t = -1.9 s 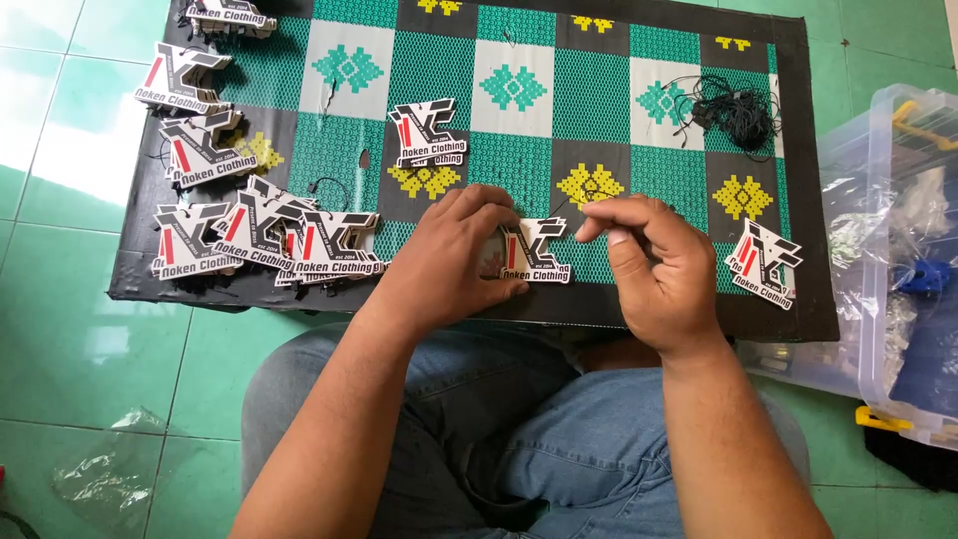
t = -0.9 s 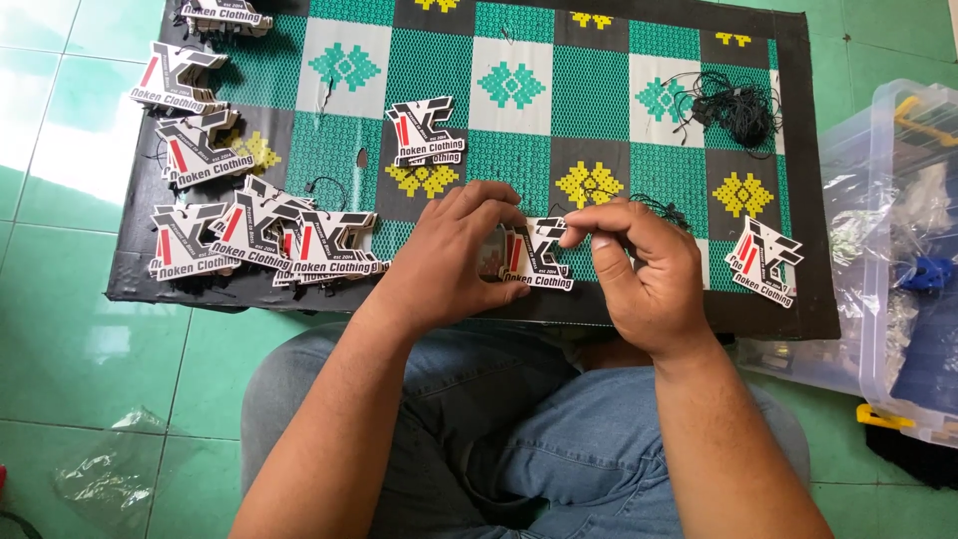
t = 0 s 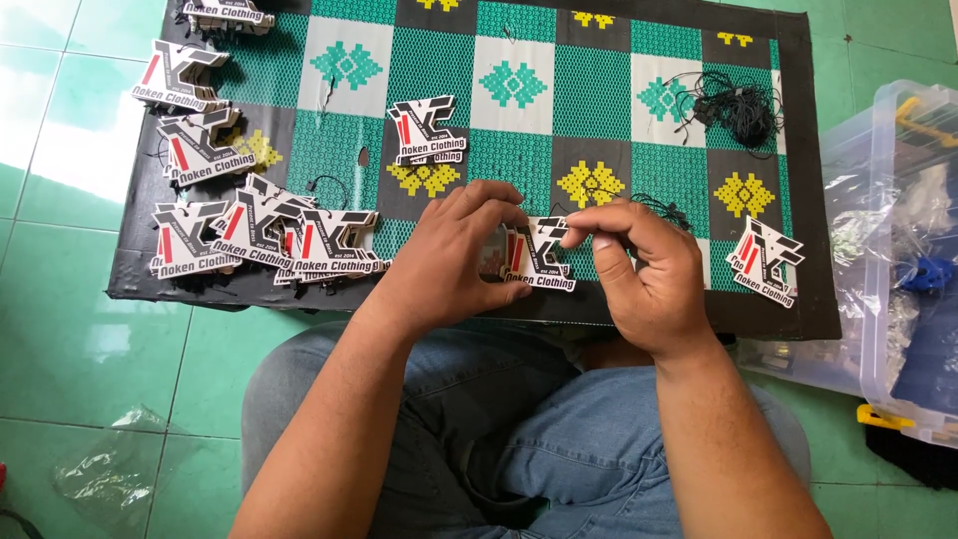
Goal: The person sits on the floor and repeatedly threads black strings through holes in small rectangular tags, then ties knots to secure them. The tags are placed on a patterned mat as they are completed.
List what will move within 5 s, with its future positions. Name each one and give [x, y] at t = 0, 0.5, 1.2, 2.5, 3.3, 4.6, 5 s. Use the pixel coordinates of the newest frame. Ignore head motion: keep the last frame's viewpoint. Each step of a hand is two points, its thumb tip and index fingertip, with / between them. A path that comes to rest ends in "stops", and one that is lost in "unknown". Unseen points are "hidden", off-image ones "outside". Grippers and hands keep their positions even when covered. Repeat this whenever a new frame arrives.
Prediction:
Noken Clothing die-cut tag: [539, 255] [540, 251] [528, 251] [542, 234] [537, 248] [541, 252] [543, 257]
thin black string: [561, 210] [561, 227] [621, 239] [575, 234] [563, 245] [541, 239] [536, 250]
left hand: [521, 288]/[523, 227] [525, 285]/[527, 217] [528, 278]/[533, 227] [533, 249]/[554, 228] [537, 258]/[560, 242] [522, 249]/[537, 226] [525, 251]/[538, 233]
right hand: [598, 227]/[571, 223] [588, 234]/[563, 223] [644, 203]/[612, 195] [589, 220]/[565, 207] [575, 239]/[561, 241] [565, 248]/[550, 209] [555, 265]/[539, 259]

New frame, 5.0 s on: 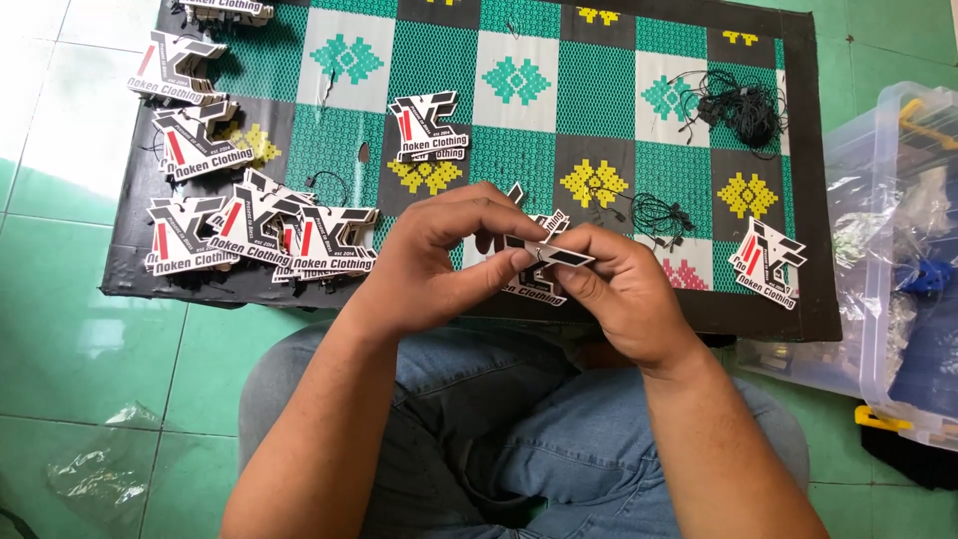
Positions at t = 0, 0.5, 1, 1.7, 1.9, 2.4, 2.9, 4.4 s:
Noken Clothing die-cut tag: [548, 258] [533, 265] [530, 256] [538, 246] [537, 238] [525, 235] [527, 240] [545, 263]
thin black string: [540, 250] [527, 247] [520, 253] [529, 249] [532, 247] [538, 251] [546, 251] [533, 257]
left hand: [530, 252]/[544, 234] [520, 243]/[532, 223] [513, 239]/[524, 212] [517, 235]/[525, 205] [514, 232]/[519, 199] [504, 220]/[508, 194] [508, 228]/[517, 211] [518, 250]/[519, 239]
right hand: [559, 265]/[542, 259] [548, 263]/[524, 269] [565, 275]/[552, 297] [546, 289]/[527, 303] [550, 280]/[530, 290] [572, 266]/[557, 276] [594, 254]/[576, 269] [540, 281]/[541, 273]

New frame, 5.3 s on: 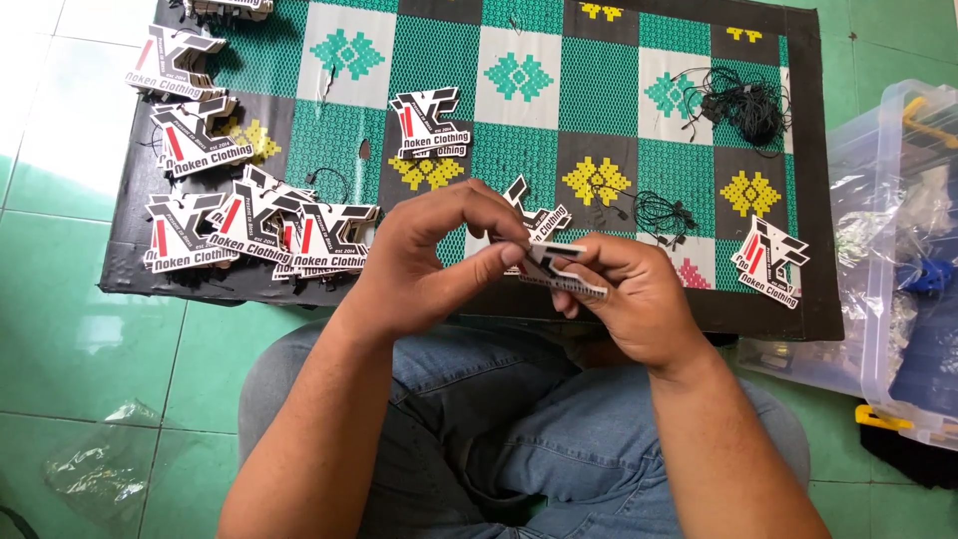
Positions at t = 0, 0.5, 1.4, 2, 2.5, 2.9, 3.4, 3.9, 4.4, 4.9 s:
Noken Clothing die-cut tag: [551, 268] [559, 240] [560, 235] [532, 233] [543, 238] [545, 234] [544, 243] [577, 264] [554, 239] [434, 118]
thin black string: [536, 259] [537, 247] [538, 244] [547, 248] [561, 257] [561, 249] [591, 242] hidden hidden hidden
left hand: [523, 248]/[528, 238] [514, 221]/[515, 202] [513, 223]/[513, 206] [506, 210]/[516, 205] [514, 211]/[531, 214] [517, 206]/[534, 209] [524, 222]/[539, 231] [539, 239]/[555, 212] [514, 217]/[527, 202] [398, 92]/[417, 89]
right hand: [562, 272]/[551, 273] [540, 272]/[529, 287] [552, 272]/[530, 281] [568, 256]/[550, 266] [579, 254]/[568, 286] [584, 253]/[573, 286] [634, 228]/[611, 260] [561, 262]/[557, 272] [540, 272]/[532, 290] [612, 211]/[601, 214]

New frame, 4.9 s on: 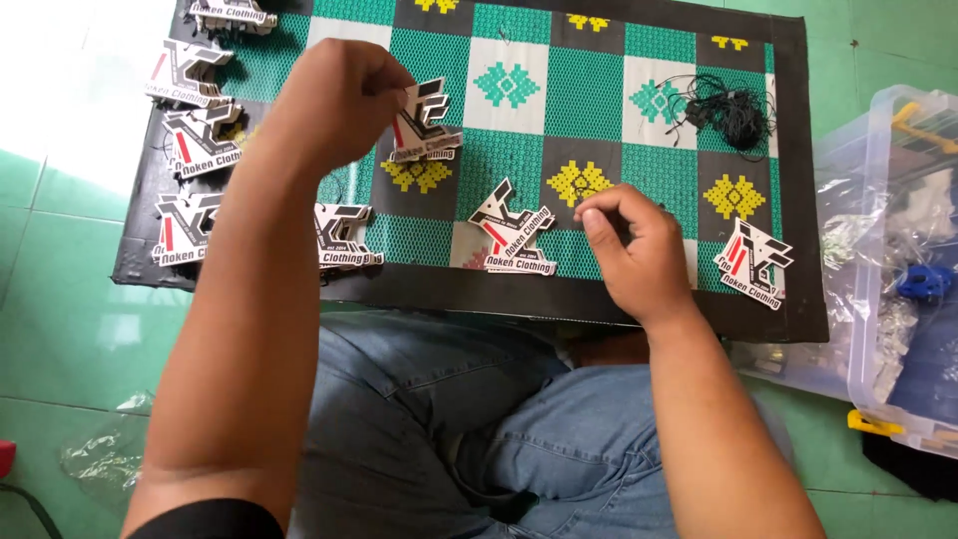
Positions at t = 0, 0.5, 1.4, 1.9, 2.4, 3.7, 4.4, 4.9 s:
thin black string: hidden hidden [600, 210] [599, 208] [597, 205] [590, 233] [538, 228] [543, 232]
left hand: [387, 99]/[406, 96] [400, 105]/[409, 92] [512, 251]/[519, 190] [547, 256]/[556, 191] [517, 222]/[529, 213] [517, 248]/[506, 203] [508, 240]/[507, 202] [500, 211]/[499, 187]
right hand: [589, 211]/[580, 214] [580, 213]/[575, 213] [602, 219]/[608, 201] [562, 224]/[565, 227] [642, 195]/[642, 198] [571, 223]/[565, 221] [541, 228]/[538, 228] [552, 231]/[549, 228]

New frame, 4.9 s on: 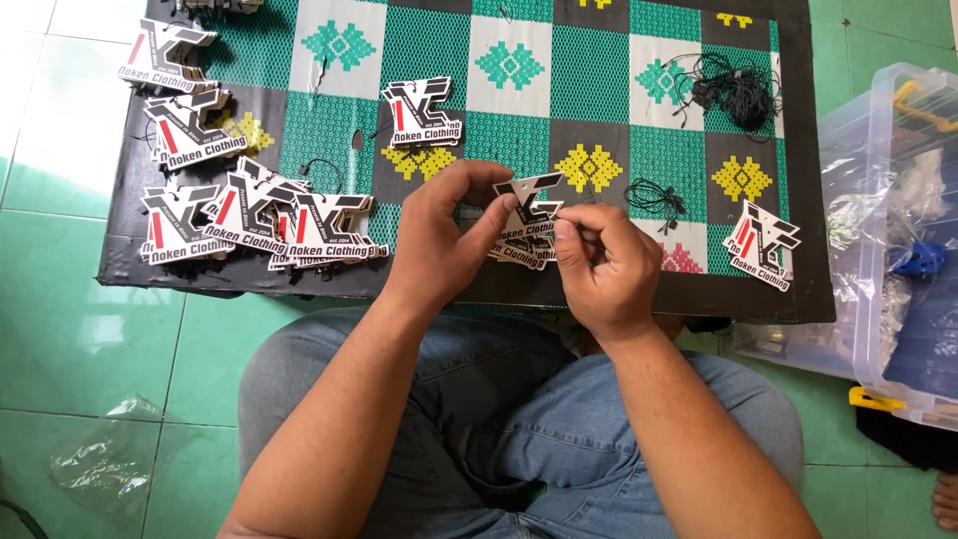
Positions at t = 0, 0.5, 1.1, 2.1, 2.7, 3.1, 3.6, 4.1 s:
Noken Clothing die-cut tag: [527, 207] [536, 216] [538, 216] [529, 221] [516, 228] [515, 232] [509, 233] [508, 239]
thin black string: [554, 220] [546, 216] [541, 210] [544, 212] [540, 222] [537, 226] [521, 226] [524, 234]
left hand: [509, 199]/[509, 173] [518, 208]/[517, 185] [518, 209]/[522, 186] [528, 219]/[536, 214] [535, 224]/[535, 210] [534, 229]/[537, 217] [509, 216]/[510, 201] [513, 227]/[515, 214]
right hand: [563, 218]/[560, 215] [562, 214]/[557, 211] [554, 211]/[552, 212] [546, 209]/[561, 200] [534, 217]/[545, 215] [528, 226]/[533, 223] [520, 229]/[523, 223] [529, 237]/[522, 227]

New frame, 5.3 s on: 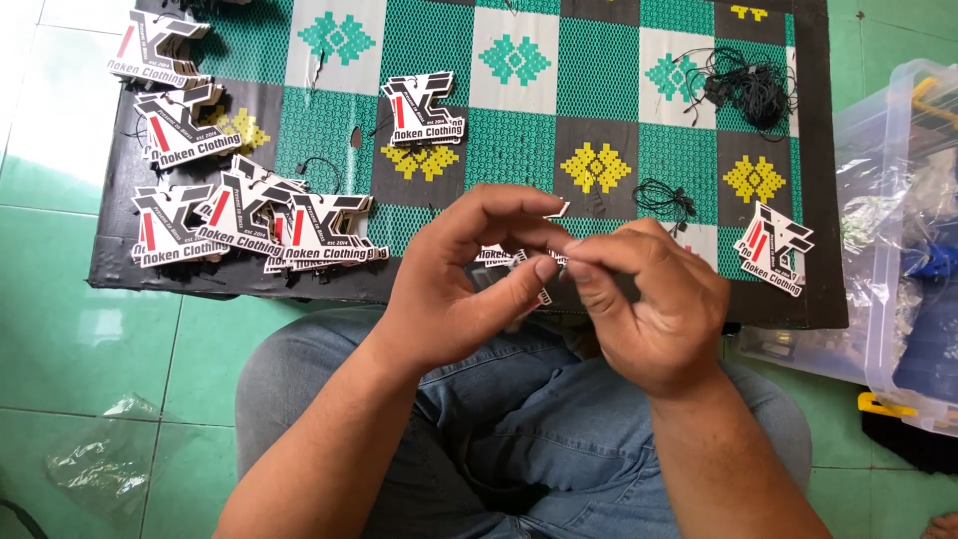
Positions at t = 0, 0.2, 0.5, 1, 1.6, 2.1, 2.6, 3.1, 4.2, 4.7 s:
Noken Clothing die-cut tag: [519, 292] [519, 292] [519, 292] [512, 295] [511, 202] [479, 220] [484, 260] [468, 246] [523, 304] [524, 299]
thin black string: [561, 258] [570, 249] [562, 244] [595, 222] [596, 205] [577, 202] [556, 198] hidden [568, 263] [569, 265]
left hand: [553, 262]/[554, 209] [542, 246]/[550, 201] [491, 272]/[493, 235] [469, 309]/[493, 286] [469, 202]/[455, 209] [456, 195]/[449, 215] [478, 220]/[534, 181] [455, 212]/[529, 166] [523, 314]/[582, 292] [521, 302]/[586, 286]
right hand: [572, 263]/[579, 250] [578, 249]/[581, 235] [568, 241]/[570, 225] [614, 213]/[606, 208] [641, 212]/[620, 192] [609, 244]/[589, 224] [579, 243]/[572, 209] [549, 276]/[548, 284] [583, 254]/[562, 235] [581, 245]/[569, 258]

